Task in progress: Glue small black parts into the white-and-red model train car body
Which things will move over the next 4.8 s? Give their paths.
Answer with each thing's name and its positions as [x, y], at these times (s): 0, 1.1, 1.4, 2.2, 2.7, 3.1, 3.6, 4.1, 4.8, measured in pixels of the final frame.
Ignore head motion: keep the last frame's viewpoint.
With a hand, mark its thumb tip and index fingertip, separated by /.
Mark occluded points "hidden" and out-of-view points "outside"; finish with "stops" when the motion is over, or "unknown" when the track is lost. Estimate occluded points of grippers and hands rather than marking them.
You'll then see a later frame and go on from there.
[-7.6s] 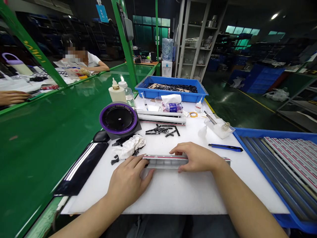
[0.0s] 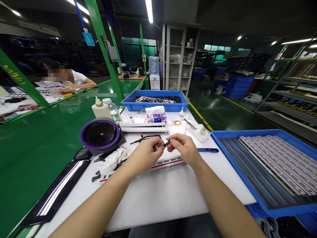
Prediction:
white-and-red model train car body: [152, 167] [152, 167] [152, 167] [152, 167] [152, 167] [152, 167] [140, 168] [138, 168] [132, 175]
translucent white glue bottle: hidden hidden hidden hidden hidden hidden [182, 138] [182, 138] [188, 133]
small black rectangular part: [165, 145] [173, 155] [159, 144] [168, 145] [172, 150] [156, 149] [138, 149] stops
small black rectangular part: [168, 142] [181, 135] [177, 138] [167, 145] [172, 148] [184, 134] [186, 158] [182, 159] [188, 158]
left hand: [163, 147]/[162, 152] [170, 153]/[170, 154] [155, 140]/[154, 140] [161, 148]/[161, 146] [165, 151]/[169, 151] [148, 148]/[149, 147] [170, 164]/[175, 159] [168, 164]/[174, 162] [158, 163]/[167, 157]
right hand: [170, 141]/[167, 141] [180, 132]/[182, 136] [170, 142]/[169, 140] [168, 147]/[168, 145] [172, 146]/[174, 148] [184, 133]/[186, 134] [187, 160]/[186, 158] [187, 162]/[182, 160] [184, 136]/[186, 125]

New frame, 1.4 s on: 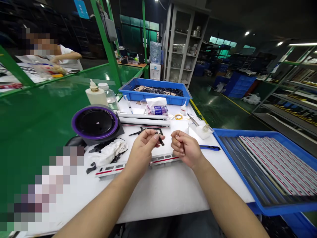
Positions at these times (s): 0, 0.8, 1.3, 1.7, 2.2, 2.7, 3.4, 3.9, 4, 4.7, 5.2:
white-and-red model train car body: [145, 165] [145, 165] [145, 165] [145, 165] [141, 162] [138, 162] [130, 169] [128, 170] [129, 168] [125, 173] [124, 172]
translucent white glue bottle: hidden hidden hidden hidden [186, 133] [186, 133] [192, 129] [193, 127] [197, 131] [193, 142] [189, 142]
small black rectangular part: [160, 138] [171, 140] [175, 144] [157, 143] [137, 141] stops
small black rectangular part: [183, 132] [173, 139] [177, 143] [189, 129] [190, 154] [183, 154] [189, 155] stops
left hand: [160, 134]/[157, 134] [165, 143]/[165, 141] [169, 146]/[173, 146] [149, 141]/[150, 140] [172, 159]/[176, 154] [170, 159]/[176, 157] [159, 158]/[169, 151] [164, 156]/[166, 153] [165, 156]/[167, 154] stops
right hand: [175, 136]/[174, 135] [173, 142]/[172, 140] [178, 141]/[180, 143] [191, 128]/[192, 129] [190, 156]/[189, 154] [189, 158]/[184, 156] [187, 131]/[190, 119] [188, 127]/[187, 118] [193, 126]/[191, 121] [184, 140]/[183, 145] [180, 142]/[178, 147]

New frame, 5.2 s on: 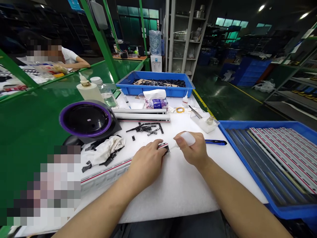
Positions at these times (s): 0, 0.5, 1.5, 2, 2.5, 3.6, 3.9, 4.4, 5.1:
translucent white glue bottle: [186, 139] [183, 140] [184, 138] [186, 137] [191, 136] [184, 129] [183, 132] stops
thin metal pick: hidden hidden hidden hidden hidden hidden [224, 116] [206, 126] [171, 145]
right hand: [175, 138]/[175, 144] [174, 138]/[175, 145] [176, 136]/[178, 145] [176, 135]/[178, 144] [185, 131]/[181, 138] [181, 131]/[182, 124] [219, 112]/[223, 110] [223, 108]/[222, 110] [173, 136]/[175, 139]

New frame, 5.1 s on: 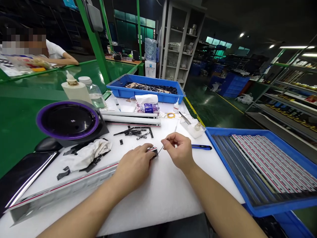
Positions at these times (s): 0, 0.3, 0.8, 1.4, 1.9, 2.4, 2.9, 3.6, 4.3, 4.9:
white-and-red model train car body: [97, 180] [97, 180] [96, 178] [95, 175] [96, 174] [96, 175] [95, 177] [138, 172] [120, 175] [125, 176]
small black rectangular part: [178, 156] [178, 156] [178, 156] [178, 156] [178, 156] [176, 159] [179, 134] [190, 124] [79, 190] hidden
thin metal pick: [161, 149] [171, 141] hidden hidden hidden hidden hidden hidden hidden hidden
left hand: [150, 158]/[156, 158] [149, 158]/[155, 158] [151, 157]/[155, 157] [150, 153]/[157, 154] [151, 153]/[155, 155] [151, 154]/[156, 155] [152, 158]/[156, 156] [118, 203]/[132, 180] [78, 193]/[81, 166] [72, 195]/[84, 185]
right hand: [163, 141]/[165, 144] [180, 130]/[181, 132] [217, 114]/[216, 118] [184, 150]/[177, 150] [184, 161]/[177, 157] [179, 159]/[175, 159] [181, 134]/[180, 133] [193, 125]/[192, 123] [89, 191]/[81, 191] [109, 183]/[96, 177]

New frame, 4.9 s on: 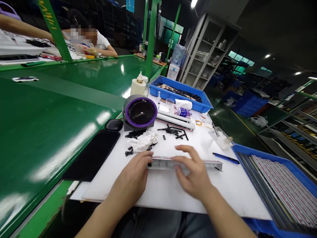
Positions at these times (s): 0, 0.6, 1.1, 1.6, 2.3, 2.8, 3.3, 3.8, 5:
white-and-red model train car body: [184, 164] [187, 165] [188, 166] [190, 168] [200, 160] [203, 158] [205, 163] stops
translucent white glue bottle: [208, 145] [208, 145] [208, 145] [208, 145] [209, 135] [208, 134] [192, 147] [188, 146] [190, 145]
left hand: [144, 167]/[152, 162] [152, 167]/[150, 167] [155, 169]/[149, 165] [159, 170]/[151, 166] [172, 159]/[165, 157] [175, 156]/[168, 155] stops
right hand: [177, 166]/[171, 159] [194, 171]/[192, 160] [195, 172]/[192, 162] [200, 172]/[198, 160] [212, 136]/[203, 125] [212, 128]/[203, 133] [189, 143]/[186, 151] [186, 143]/[183, 151] [187, 141]/[190, 152]

